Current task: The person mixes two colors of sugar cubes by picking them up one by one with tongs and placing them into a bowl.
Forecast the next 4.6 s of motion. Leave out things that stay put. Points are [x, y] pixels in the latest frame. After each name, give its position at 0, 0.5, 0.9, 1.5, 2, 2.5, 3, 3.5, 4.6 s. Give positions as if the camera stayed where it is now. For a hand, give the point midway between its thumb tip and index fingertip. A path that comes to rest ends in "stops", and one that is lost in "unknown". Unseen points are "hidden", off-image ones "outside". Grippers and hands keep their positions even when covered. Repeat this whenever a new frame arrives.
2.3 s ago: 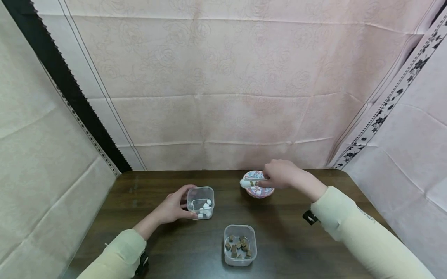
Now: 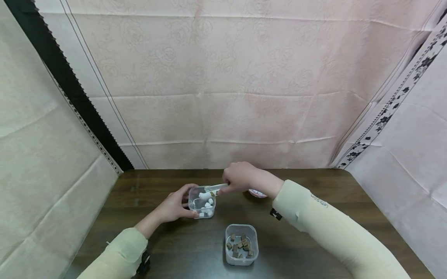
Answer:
small white tongs: [215, 190] [209, 197] [208, 200] [205, 196] [204, 194] [204, 197] [203, 200] [207, 195] [254, 182]
white sugar cube: hidden hidden hidden hidden hidden hidden hidden [196, 200] [243, 183]
right hand: [225, 191] [217, 197] [214, 198] [209, 194] [209, 194] [208, 196] [207, 196] [213, 194] [266, 183]

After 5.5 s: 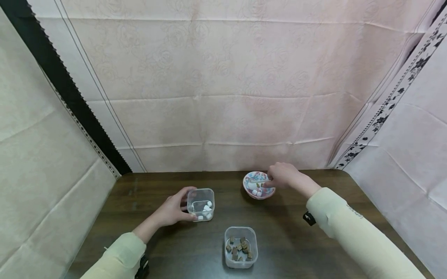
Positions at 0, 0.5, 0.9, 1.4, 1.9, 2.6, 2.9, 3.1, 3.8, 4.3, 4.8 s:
small white tongs: [261, 184] [260, 182] [252, 177] [232, 183] [214, 193] [208, 201] [206, 202] stops
right hand: [268, 184] [268, 184] [263, 178] [244, 183] [226, 193] [215, 201] [212, 201] [211, 199] [211, 201] [209, 199] [207, 199]

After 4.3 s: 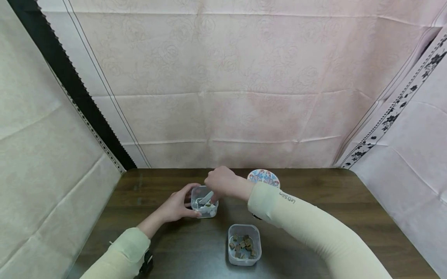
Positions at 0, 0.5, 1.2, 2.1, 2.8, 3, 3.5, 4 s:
small white tongs: [207, 199] [208, 199] [207, 195] [240, 182] [270, 178] [272, 179] [271, 180] [253, 178]
white sugar cube: hidden hidden [200, 200] [228, 187] [259, 182] [261, 182] hidden hidden
right hand: [213, 197] [211, 196] [214, 192] [251, 185] [280, 180] [280, 181] [280, 182] [265, 181]

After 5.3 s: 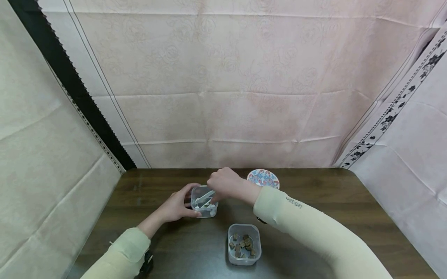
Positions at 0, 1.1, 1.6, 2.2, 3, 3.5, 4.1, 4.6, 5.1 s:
small white tongs: [207, 198] [208, 197] [222, 188] [248, 179] [270, 176] [269, 179] [267, 178] [253, 180] [231, 184]
white sugar cube: [197, 208] [199, 202] [211, 193] [237, 183] [260, 181] hidden hidden hidden hidden
right hand: [212, 197] [216, 195] [231, 189] [260, 181] [279, 178] [277, 179] [276, 180] [263, 182] [241, 186]

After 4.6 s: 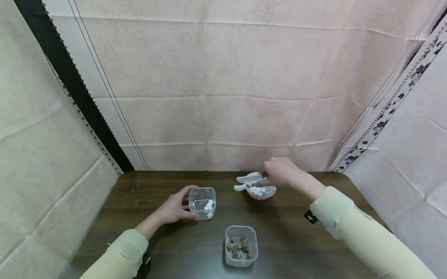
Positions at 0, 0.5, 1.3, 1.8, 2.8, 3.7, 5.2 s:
small white tongs: [250, 181] [229, 186] [213, 193] [211, 196] [208, 201] [206, 199] [254, 178]
white sugar cube: hidden hidden hidden hidden hidden [199, 204] [242, 182]
right hand: [260, 184] [239, 187] [221, 193] [216, 192] [210, 197] [210, 195] [266, 178]

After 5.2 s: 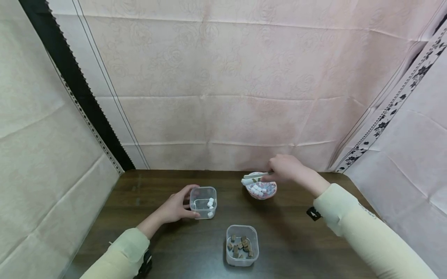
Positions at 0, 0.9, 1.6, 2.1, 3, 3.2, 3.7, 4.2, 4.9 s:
small white tongs: [256, 177] [261, 178] [261, 177] [244, 179] [216, 192] [213, 195] [210, 199] stops
right hand: [267, 178] [270, 179] [271, 178] [255, 181] [222, 191] [218, 192] [212, 193] stops

